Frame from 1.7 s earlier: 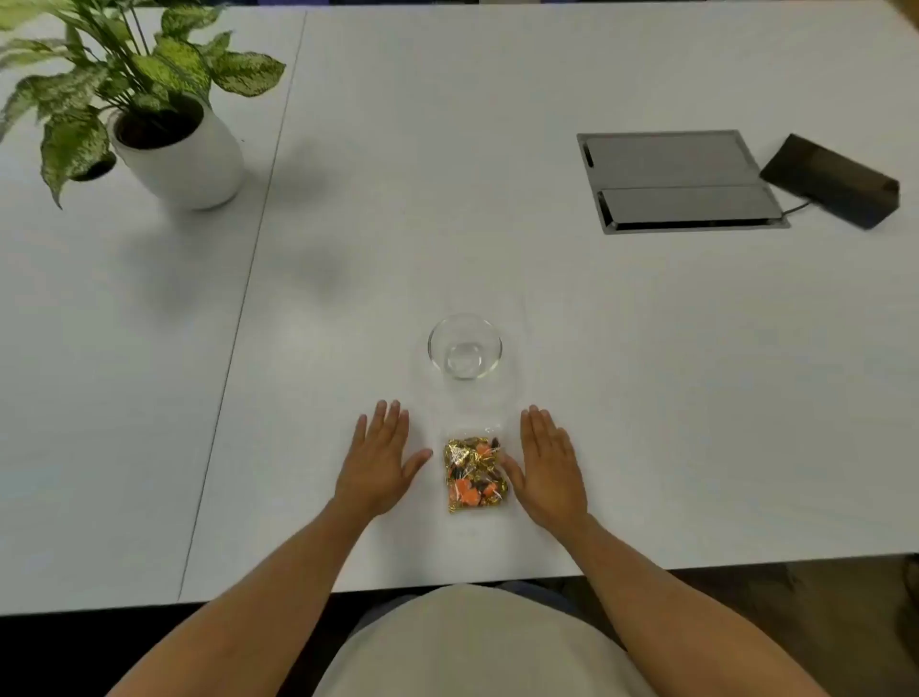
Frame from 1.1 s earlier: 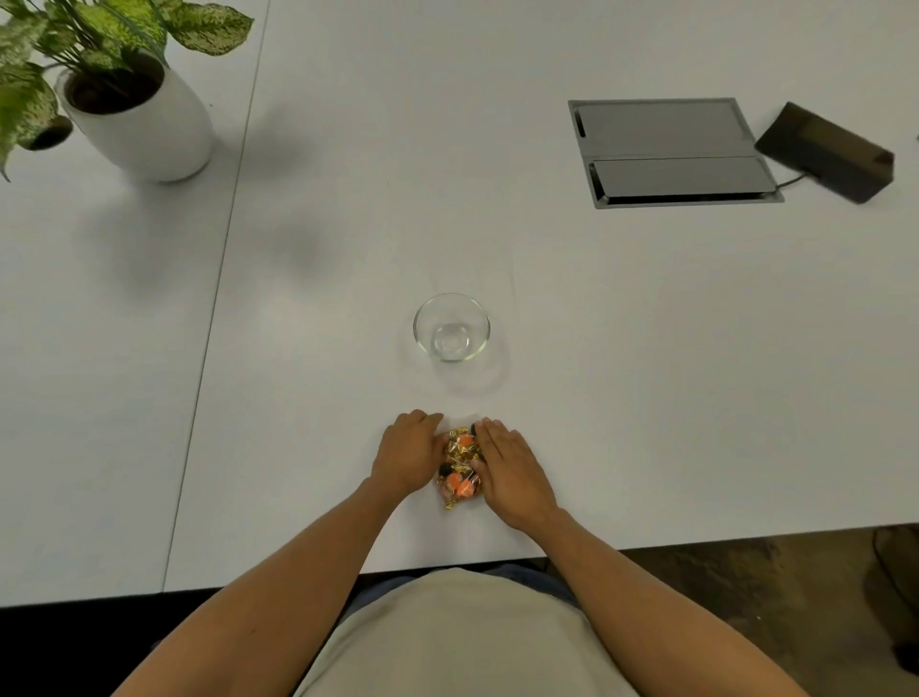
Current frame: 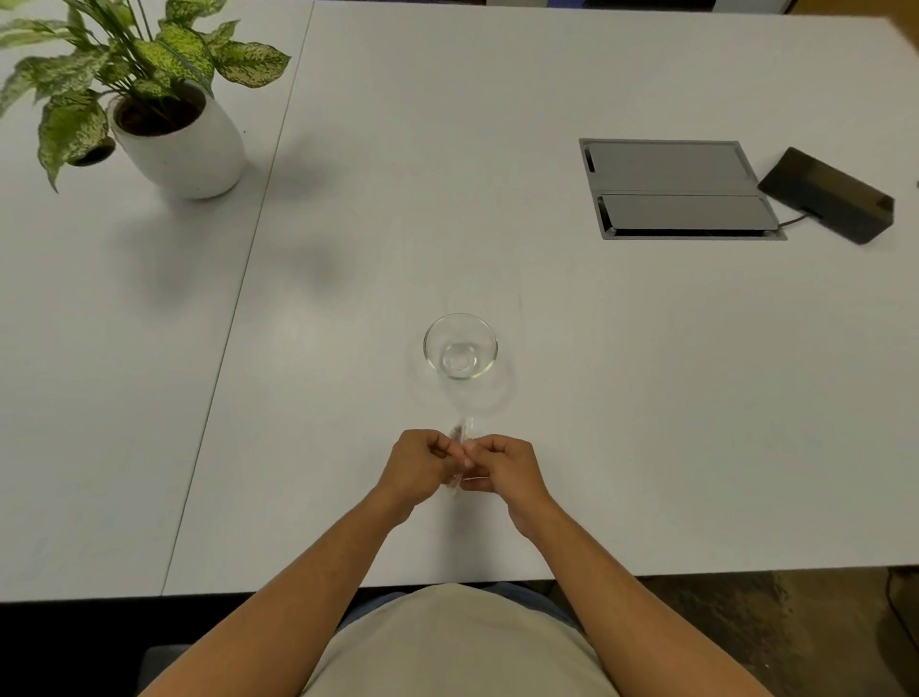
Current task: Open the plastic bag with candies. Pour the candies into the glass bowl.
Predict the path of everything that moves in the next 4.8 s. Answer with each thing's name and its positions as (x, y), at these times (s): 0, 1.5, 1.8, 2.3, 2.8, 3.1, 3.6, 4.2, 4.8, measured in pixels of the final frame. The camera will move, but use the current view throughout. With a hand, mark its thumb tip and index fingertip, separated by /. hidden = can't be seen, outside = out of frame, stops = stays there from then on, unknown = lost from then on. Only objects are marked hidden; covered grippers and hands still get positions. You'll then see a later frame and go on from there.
clear plastic bag: (459, 453) (463, 451) (465, 442) (504, 421) (504, 379) (498, 355) (489, 332) stops
gold and orange wrapped candies: hidden (462, 450) (465, 442) (505, 424) (508, 384) (509, 362) (479, 346) (462, 348) (460, 349)
left hand: (468, 464)/(464, 464) (442, 437)/(433, 446) (445, 424)/(437, 432) (479, 395)/(473, 405) (441, 347)/(441, 353) (438, 352)/(425, 339) stops
right hand: (467, 447)/(459, 455) (481, 450)/(487, 463) (482, 446)/(484, 456) (538, 407)/(494, 410) (525, 374)/(518, 372) (513, 349)/(526, 345) (493, 324)/(506, 315) (488, 321)/(497, 309) (503, 323)/(506, 308)

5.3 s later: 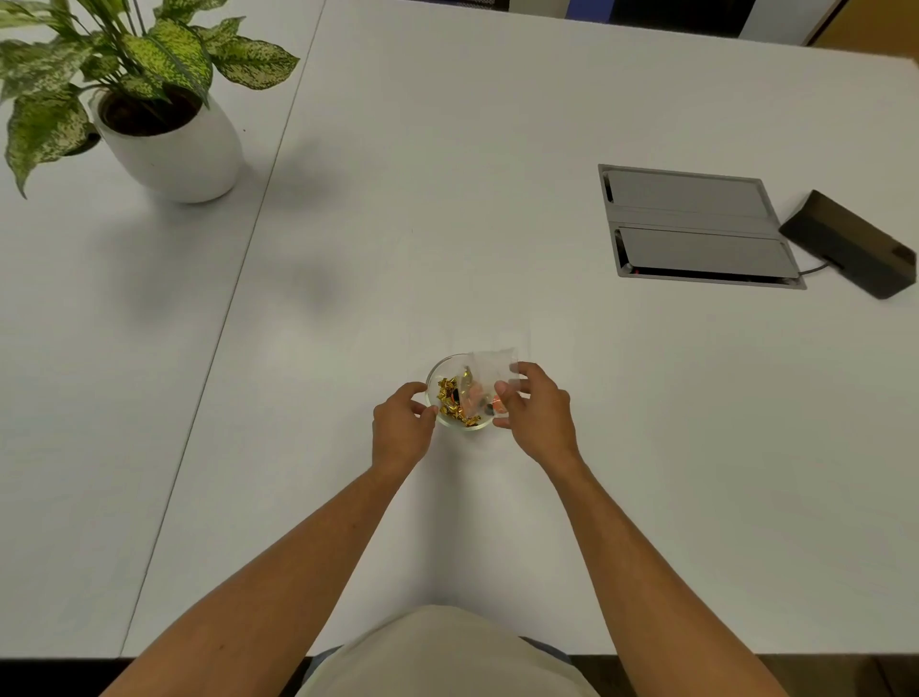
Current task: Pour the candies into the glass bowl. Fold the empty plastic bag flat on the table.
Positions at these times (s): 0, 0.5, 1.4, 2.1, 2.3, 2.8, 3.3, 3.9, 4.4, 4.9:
clear plastic bag: (490, 384) (496, 384) (502, 404) (480, 474) (477, 497) (470, 508) (468, 508) (465, 513) stops
left hand: (438, 406)/(427, 388) (436, 405)/(426, 387) (455, 416)/(450, 413) (430, 439)/(443, 421) (426, 450)/(443, 433) (427, 458)/(435, 439) (452, 465)/(453, 455) (458, 464)/(463, 466) stops
right hand: (501, 384)/(509, 368) (504, 394)/(514, 374) (508, 430)/(522, 405) (515, 490)/(526, 470) (524, 467)/(520, 457) (501, 456)/(497, 458) (500, 458)/(494, 462) (484, 467)/(480, 463) (485, 460)/(479, 459) (473, 467)/(471, 464)

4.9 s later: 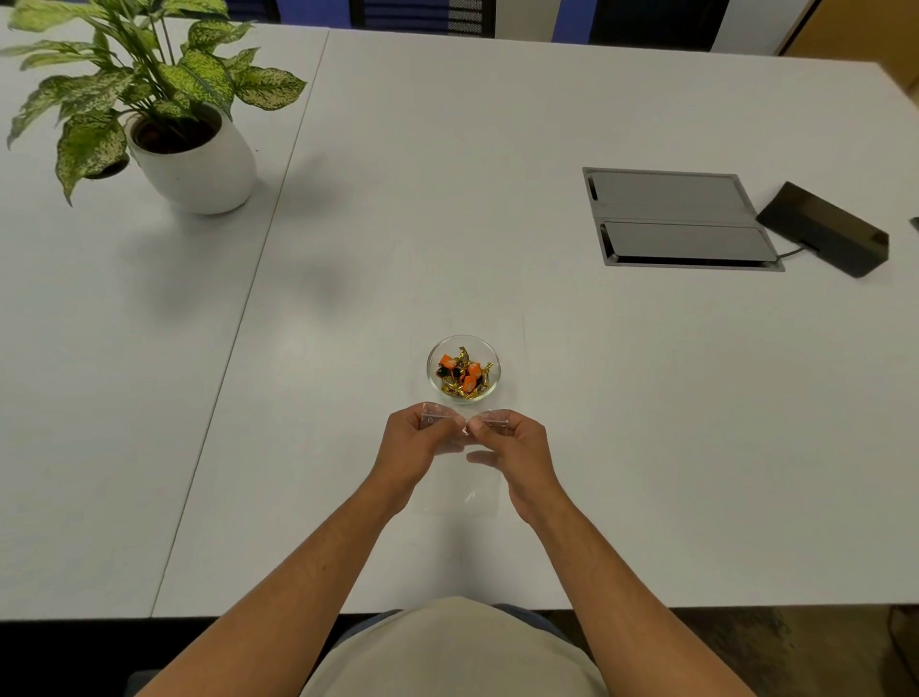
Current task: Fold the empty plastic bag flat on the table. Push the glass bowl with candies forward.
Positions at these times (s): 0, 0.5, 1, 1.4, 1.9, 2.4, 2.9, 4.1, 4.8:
clear plastic bag: (461, 463) (466, 458) (466, 460) (461, 473) (461, 494) (468, 480) (468, 481) (468, 467) hidden
gold and orange wrapped candies: (462, 375) (462, 375) (462, 375) (462, 375) (462, 375) (462, 375) (462, 375) (466, 315) (458, 190)
small glass bowl: (464, 369) (464, 369) (464, 369) (464, 369) (464, 369) (464, 369) (464, 369) (466, 307) (458, 182)
left hand: (459, 417)/(466, 420) (454, 411)/(466, 415) (437, 412)/(462, 416) (432, 427)/(454, 432) (430, 459)/(437, 463) (457, 486)/(451, 441) (459, 500)/(451, 447) (432, 306)/(432, 291) (435, 186)/(450, 162)
right hand: (471, 422)/(469, 421) (483, 417)/(473, 416) (502, 415)/(475, 419) (494, 430)/(472, 432) (488, 459)/(483, 462) (475, 508)/(486, 456) (467, 510)/(484, 460) (493, 313)/(490, 298) (481, 198)/(471, 179)

